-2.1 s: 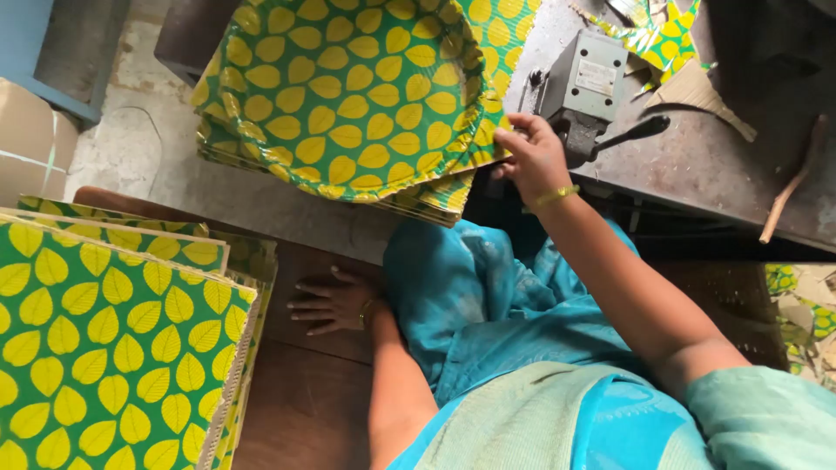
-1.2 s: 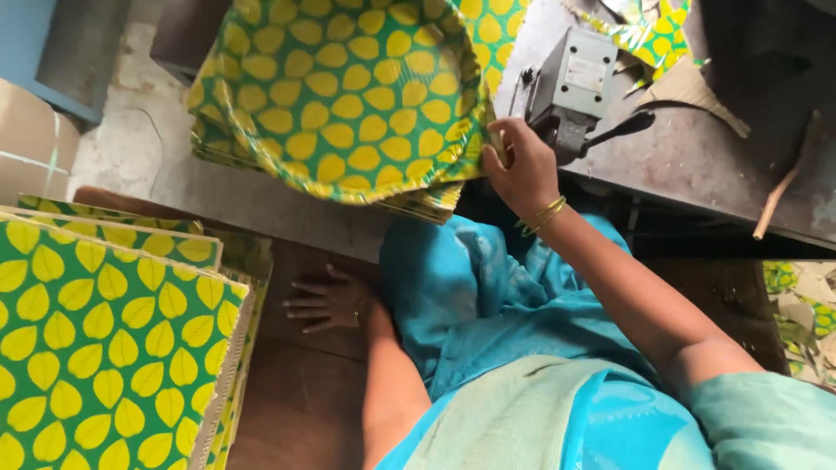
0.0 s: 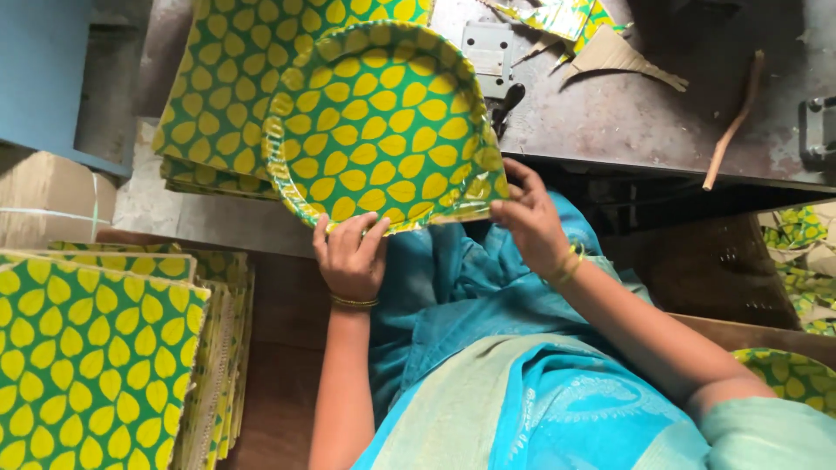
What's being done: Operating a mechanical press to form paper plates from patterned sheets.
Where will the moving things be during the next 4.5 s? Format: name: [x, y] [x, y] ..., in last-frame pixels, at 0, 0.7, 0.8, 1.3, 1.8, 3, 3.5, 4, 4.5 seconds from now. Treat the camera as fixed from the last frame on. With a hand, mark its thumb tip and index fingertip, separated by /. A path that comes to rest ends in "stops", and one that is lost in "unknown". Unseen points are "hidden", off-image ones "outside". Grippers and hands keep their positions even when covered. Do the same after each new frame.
green and yellow leaf-patterned paper plate: [376, 128] [374, 173] [375, 172] [386, 192] [770, 198] [791, 412] [816, 405] outside hidden
small torn paper corner scrap: [489, 193] [465, 188] [473, 185] [604, 38] stops
square leaf-patterned paper sheet: [268, 59] [268, 59] [268, 59] [268, 59] [268, 59] hidden hidden [481, 131] [400, 162]
left hand: [384, 234]/[384, 220] [398, 261]/[408, 244] [392, 263]/[402, 245] [384, 291]/[395, 278] [469, 294]/[486, 264] unknown
right hand: [492, 205]/[502, 159] [475, 212]/[466, 173] [491, 197]/[479, 170] [588, 96]/[647, 47] [763, 210]/[775, 188] [770, 459]/outside [755, 394]/[784, 386] unknown

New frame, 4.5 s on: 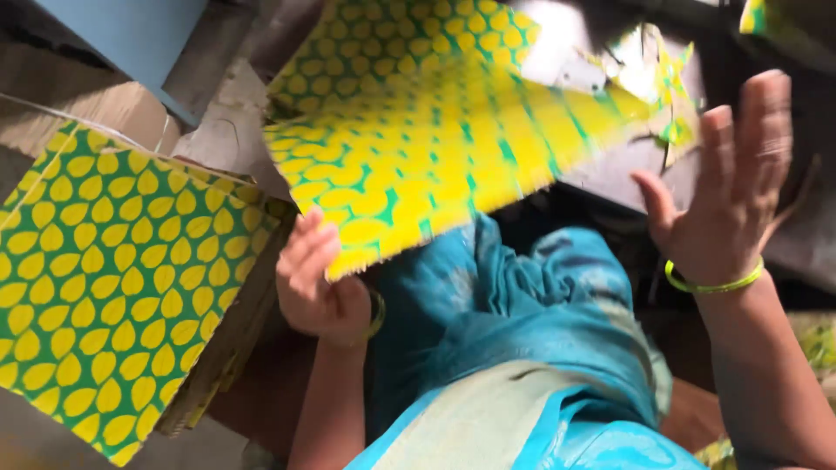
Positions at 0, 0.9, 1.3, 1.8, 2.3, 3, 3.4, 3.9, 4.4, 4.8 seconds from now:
square leaf-patterned paper sheet: [438, 150] outside outside outside outside outside outside stops
black valve lever: [543, 76] [543, 76] [543, 76] [543, 76] [543, 76] [543, 76] hidden hidden hidden [461, 156]
left hand: [341, 255]/[334, 240] [342, 236]/[313, 230] [343, 242]/[314, 235] [341, 247]/[314, 238] [339, 246]/[311, 237] [340, 242]/[312, 232] [339, 243]/[310, 234] [338, 227]/[308, 219] [336, 228]/[307, 218] [334, 236]/[306, 228]
right hand: [640, 167]/[700, 112] outside outside outside outside outside [531, 121]/[512, 129] [531, 163]/[523, 148] [542, 169]/[529, 153] [481, 168]/[479, 155]

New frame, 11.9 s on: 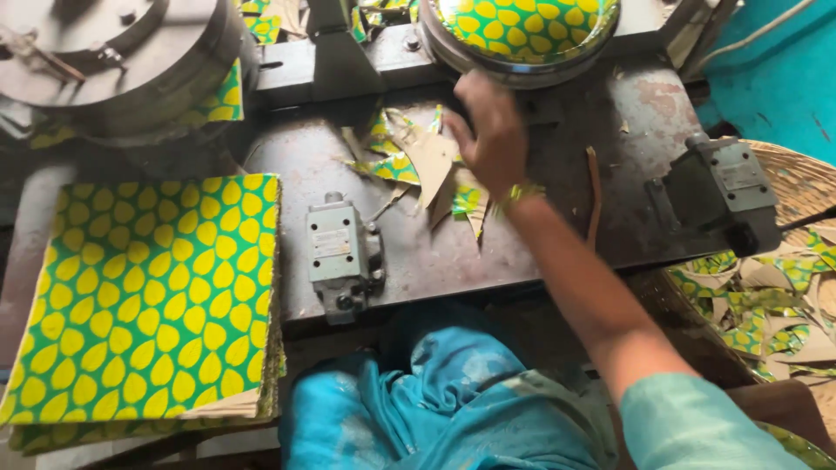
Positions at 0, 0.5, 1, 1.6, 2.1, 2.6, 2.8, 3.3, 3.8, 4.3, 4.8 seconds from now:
green and yellow leaf-patterned paper plate: [525, 16] [512, 86] [480, 262] [706, 444] outside outside outside stops
square leaf-patterned paper sheet: [154, 298] [154, 298] [154, 298] [154, 298] [154, 298] [154, 298] [154, 298] [170, 284] [119, 333] [490, 326] [554, 91]
ring-shaped paper offcut: [425, 154] [389, 194] stops
right hand: [443, 118]/[463, 82] [476, 163]/[476, 157] [528, 312]/[529, 299] [676, 414]/[682, 408] outside/[704, 464] [704, 469]/[728, 465] outside [574, 446]/[567, 451] outside outside [576, 181]/[562, 160]

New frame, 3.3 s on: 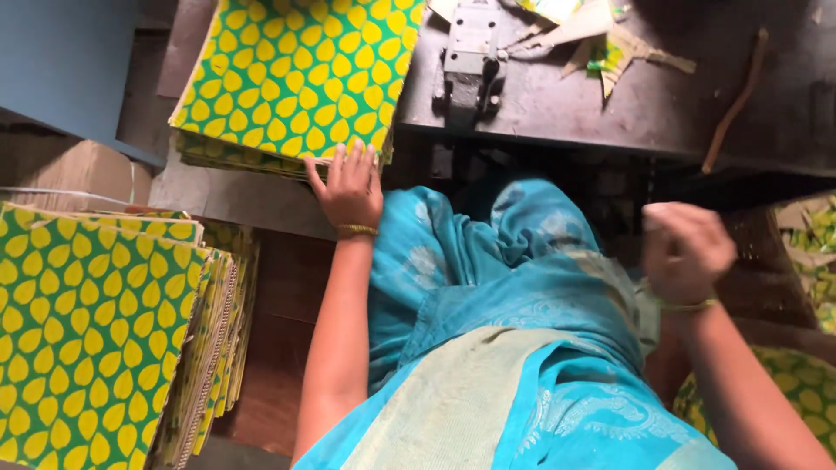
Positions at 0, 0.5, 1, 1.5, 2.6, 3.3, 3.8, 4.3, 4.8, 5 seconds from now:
square leaf-patterned paper sheet: [303, 63] [276, 54] [616, 107] outside outside outside outside outside outside outside
left hand: [376, 167]/[367, 145] [313, 133]/[310, 135] [519, 259]/[519, 251] [446, 243]/[448, 208] [440, 236]/[449, 210] [439, 234]/[447, 209] [445, 238]/[453, 215] [490, 199]/[505, 184] outside outside
right hand: [666, 213]/[659, 211] [568, 176]/[563, 172] [685, 178]/[673, 162] outside outside outside outside outside outside outside

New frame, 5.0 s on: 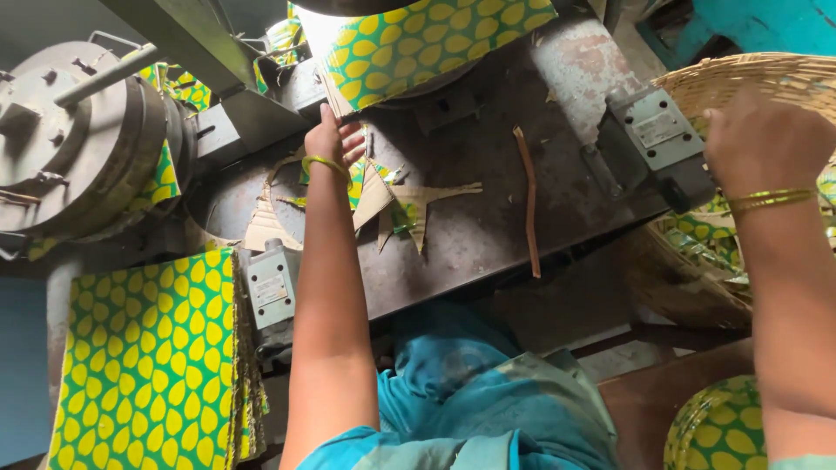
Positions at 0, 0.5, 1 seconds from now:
square leaf-patterned paper sheet: [428, 39] [397, 56] [419, 50]
left hand: [326, 105]/[343, 117] [343, 105]/[356, 108] [349, 107]/[360, 115]

